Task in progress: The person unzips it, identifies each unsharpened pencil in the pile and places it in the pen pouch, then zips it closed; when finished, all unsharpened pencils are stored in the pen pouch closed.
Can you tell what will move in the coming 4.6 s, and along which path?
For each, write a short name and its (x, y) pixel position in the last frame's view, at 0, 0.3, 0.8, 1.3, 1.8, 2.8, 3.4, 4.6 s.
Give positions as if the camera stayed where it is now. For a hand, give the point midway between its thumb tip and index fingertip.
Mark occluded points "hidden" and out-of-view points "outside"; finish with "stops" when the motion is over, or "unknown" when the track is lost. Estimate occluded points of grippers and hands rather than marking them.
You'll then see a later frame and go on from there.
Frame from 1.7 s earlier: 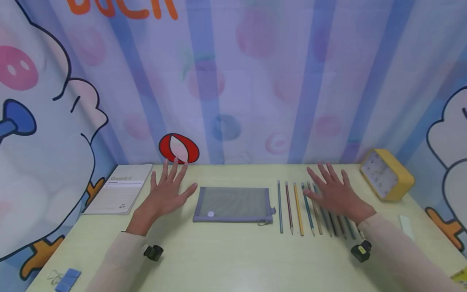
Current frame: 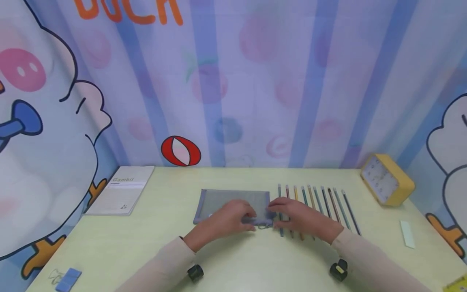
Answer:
gray mesh zipper pouch: (233, 205) (232, 206) (231, 206) (231, 207) (229, 207) (224, 204) (228, 201) (231, 193)
left hand: (254, 217) (257, 218) (257, 221) (257, 215) (260, 211) (250, 200) (234, 201) (185, 191)
right hand: (268, 212) (267, 217) (266, 218) (265, 215) (262, 216) (261, 202) (263, 201) (267, 197)

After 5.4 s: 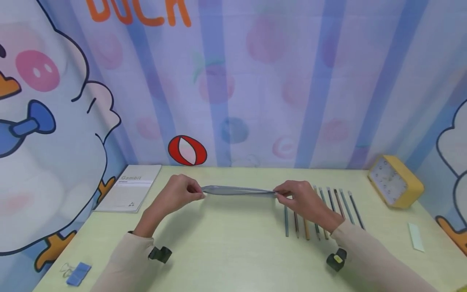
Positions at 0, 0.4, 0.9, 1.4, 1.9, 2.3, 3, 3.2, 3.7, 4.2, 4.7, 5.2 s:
gray mesh zipper pouch: (238, 191) (239, 192) (239, 194) (241, 195) (240, 198) (239, 202) (234, 199) (232, 199) (228, 198) stops
left hand: (205, 192) (207, 193) (215, 189) (227, 194) (230, 197) (230, 198) (228, 198) stops
right hand: (271, 191) (272, 191) (271, 191) (272, 192) (272, 191) (271, 191) (303, 179) (315, 175) (334, 186) (336, 194) (338, 196) unknown

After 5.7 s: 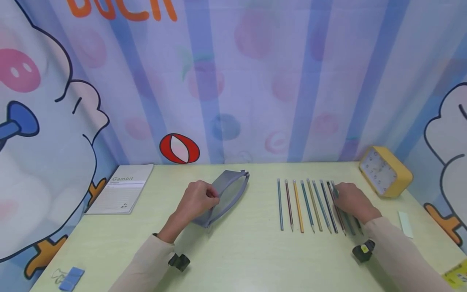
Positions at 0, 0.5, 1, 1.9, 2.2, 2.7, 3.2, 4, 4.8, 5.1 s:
light blue unsharpened pencil: (344, 209) (342, 203) (319, 192) (244, 202) (236, 198) (227, 201) hidden hidden hidden hidden
right hand: (328, 193) (326, 187) (309, 174) (243, 187) (238, 184) (237, 187) (229, 186) (265, 183) (315, 180) (319, 187)

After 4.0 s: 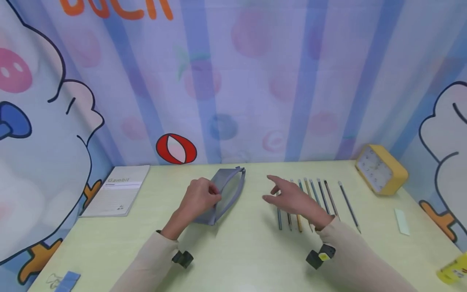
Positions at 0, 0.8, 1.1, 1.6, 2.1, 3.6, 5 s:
dark navy unsharpened pencil: (324, 202) (324, 202) (324, 202) (327, 206) (326, 204) (295, 190) (227, 196)
right hand: (263, 182) (312, 180) (317, 186) (317, 189) (316, 189) (286, 174) (234, 178)

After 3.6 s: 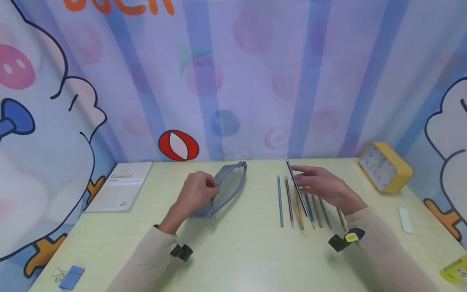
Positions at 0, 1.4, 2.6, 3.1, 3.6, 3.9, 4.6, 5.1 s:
dark navy unsharpened pencil: (297, 187) (229, 193) hidden hidden hidden hidden hidden hidden
right hand: (288, 172) (236, 176) (245, 173) (285, 169) (304, 179) (305, 184) (303, 187) (303, 188)

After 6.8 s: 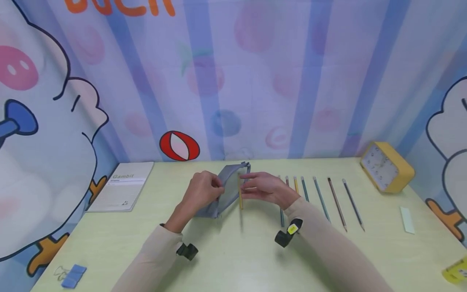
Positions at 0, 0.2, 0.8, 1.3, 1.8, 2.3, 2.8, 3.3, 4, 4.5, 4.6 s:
yellow unsharpened pencil: (297, 187) (297, 187) (297, 187) (297, 187) (297, 187) (297, 187) (297, 187) (298, 204) (299, 207) (301, 200) (301, 198)
right hand: (240, 178) (236, 177) (230, 183) (232, 180) (241, 178) (276, 165) (293, 176) (290, 188) (288, 189) (289, 185) (289, 181)

